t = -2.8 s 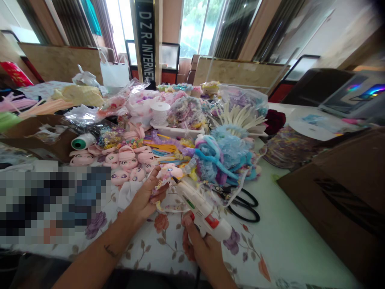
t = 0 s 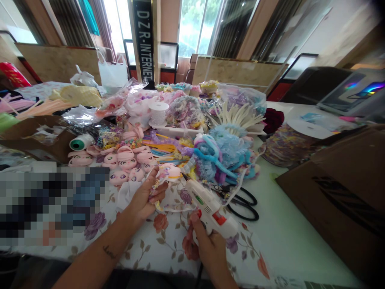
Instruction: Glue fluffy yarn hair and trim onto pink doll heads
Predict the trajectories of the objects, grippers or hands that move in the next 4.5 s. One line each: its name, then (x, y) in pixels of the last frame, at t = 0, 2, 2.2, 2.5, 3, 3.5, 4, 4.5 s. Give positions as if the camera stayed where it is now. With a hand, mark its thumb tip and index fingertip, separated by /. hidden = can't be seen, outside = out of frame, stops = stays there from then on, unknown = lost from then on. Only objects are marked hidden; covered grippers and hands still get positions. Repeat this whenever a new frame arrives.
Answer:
pink doll head with yarn trim: (170, 173) (169, 171) (168, 169) (163, 167) (166, 170) (170, 173) stops
white hot glue gun: (210, 211) hidden (309, 208) stops
left hand: (162, 172)/(159, 176) (160, 171)/(161, 167) (165, 174)/(160, 160) (168, 176)/(157, 160) (169, 177)/(161, 162) (169, 175)/(164, 165) (169, 176)/(165, 165) (174, 181)/(167, 166)

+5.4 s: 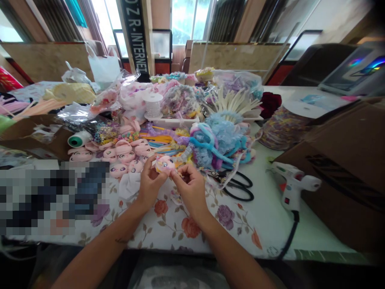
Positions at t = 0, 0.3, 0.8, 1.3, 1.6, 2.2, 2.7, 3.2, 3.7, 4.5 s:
left hand: (168, 169)/(161, 156) (165, 166)/(161, 159) (166, 165)/(163, 162) (167, 166)/(166, 163) (168, 166)/(166, 162) (168, 166)/(168, 160) (174, 170)/(172, 162) (169, 168)/(167, 166) (167, 168)/(167, 159) (166, 163)/(167, 155)
right hand: (172, 170)/(179, 178) (174, 171)/(177, 173) (179, 170)/(180, 171) (181, 169)/(180, 172) (179, 168)/(180, 171) (179, 170)/(180, 173) (178, 173)/(178, 175) (176, 173)/(177, 171) (177, 172)/(181, 167) (176, 171)/(180, 167)

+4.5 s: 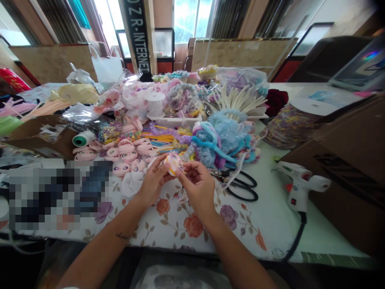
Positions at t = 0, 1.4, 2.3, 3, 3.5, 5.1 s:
pink doll head with yarn trim: (173, 164) (171, 165) (172, 164) (170, 168) (171, 177) (171, 161)
left hand: (168, 162)/(169, 154) (172, 167)/(170, 154) (169, 166)/(170, 152) (159, 158)/(169, 152) (164, 163)/(172, 164) (162, 160)/(167, 165)
right hand: (178, 170)/(182, 167) (175, 170)/(179, 167) (173, 173)/(177, 170) (167, 191)/(157, 187) (194, 170)/(192, 171) (288, 189)/(303, 193)

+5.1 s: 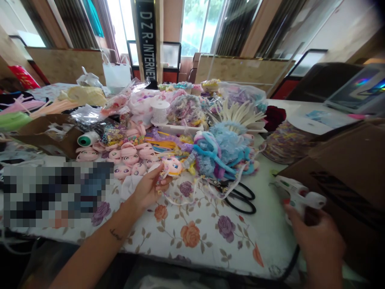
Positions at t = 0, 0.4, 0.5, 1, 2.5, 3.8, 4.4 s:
white hot glue gun: (300, 197) (309, 209) (259, 208) (200, 203) (200, 203) (204, 203) (204, 203)
right hand: (285, 204)/(300, 209) (266, 202)/(259, 202) (235, 208)/(230, 209) (185, 207)/(182, 213) (185, 208)/(184, 221) stops

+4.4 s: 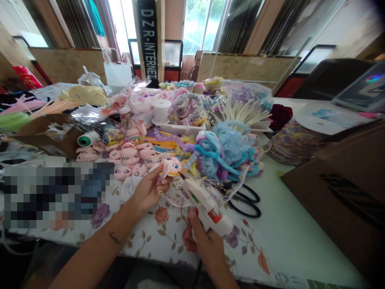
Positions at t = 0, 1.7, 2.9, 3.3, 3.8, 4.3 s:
white hot glue gun: (207, 207) (312, 195) (308, 199) stops
left hand: (163, 166)/(168, 170) (163, 168)/(167, 172) (165, 164)/(164, 156) (165, 165)/(166, 156) (172, 170)/(171, 163) (172, 170)/(172, 164)
right hand: (189, 210)/(186, 225) (290, 198)/(293, 206) (180, 177)/(180, 181) (179, 180)/(181, 184) (178, 186)/(176, 188) (180, 177)/(184, 182)

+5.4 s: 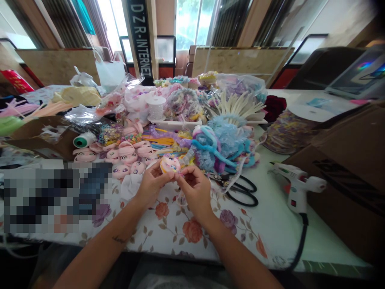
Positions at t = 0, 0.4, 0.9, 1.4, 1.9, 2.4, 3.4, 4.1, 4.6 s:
left hand: (175, 172)/(173, 162) (175, 173)/(174, 162) (171, 169)/(173, 159) (173, 172)/(172, 158) (165, 168)/(170, 158) (161, 166)/(172, 157) (171, 174)/(172, 155) (172, 174)/(168, 158) (168, 172)/(166, 159)
right hand: (176, 173)/(181, 176) (176, 173)/(182, 175) (175, 174)/(182, 172) (174, 175)/(183, 173) (172, 180)/(179, 168) (171, 186)/(183, 174) (171, 178)/(179, 173) (172, 176)/(172, 168) (171, 178)/(171, 165)

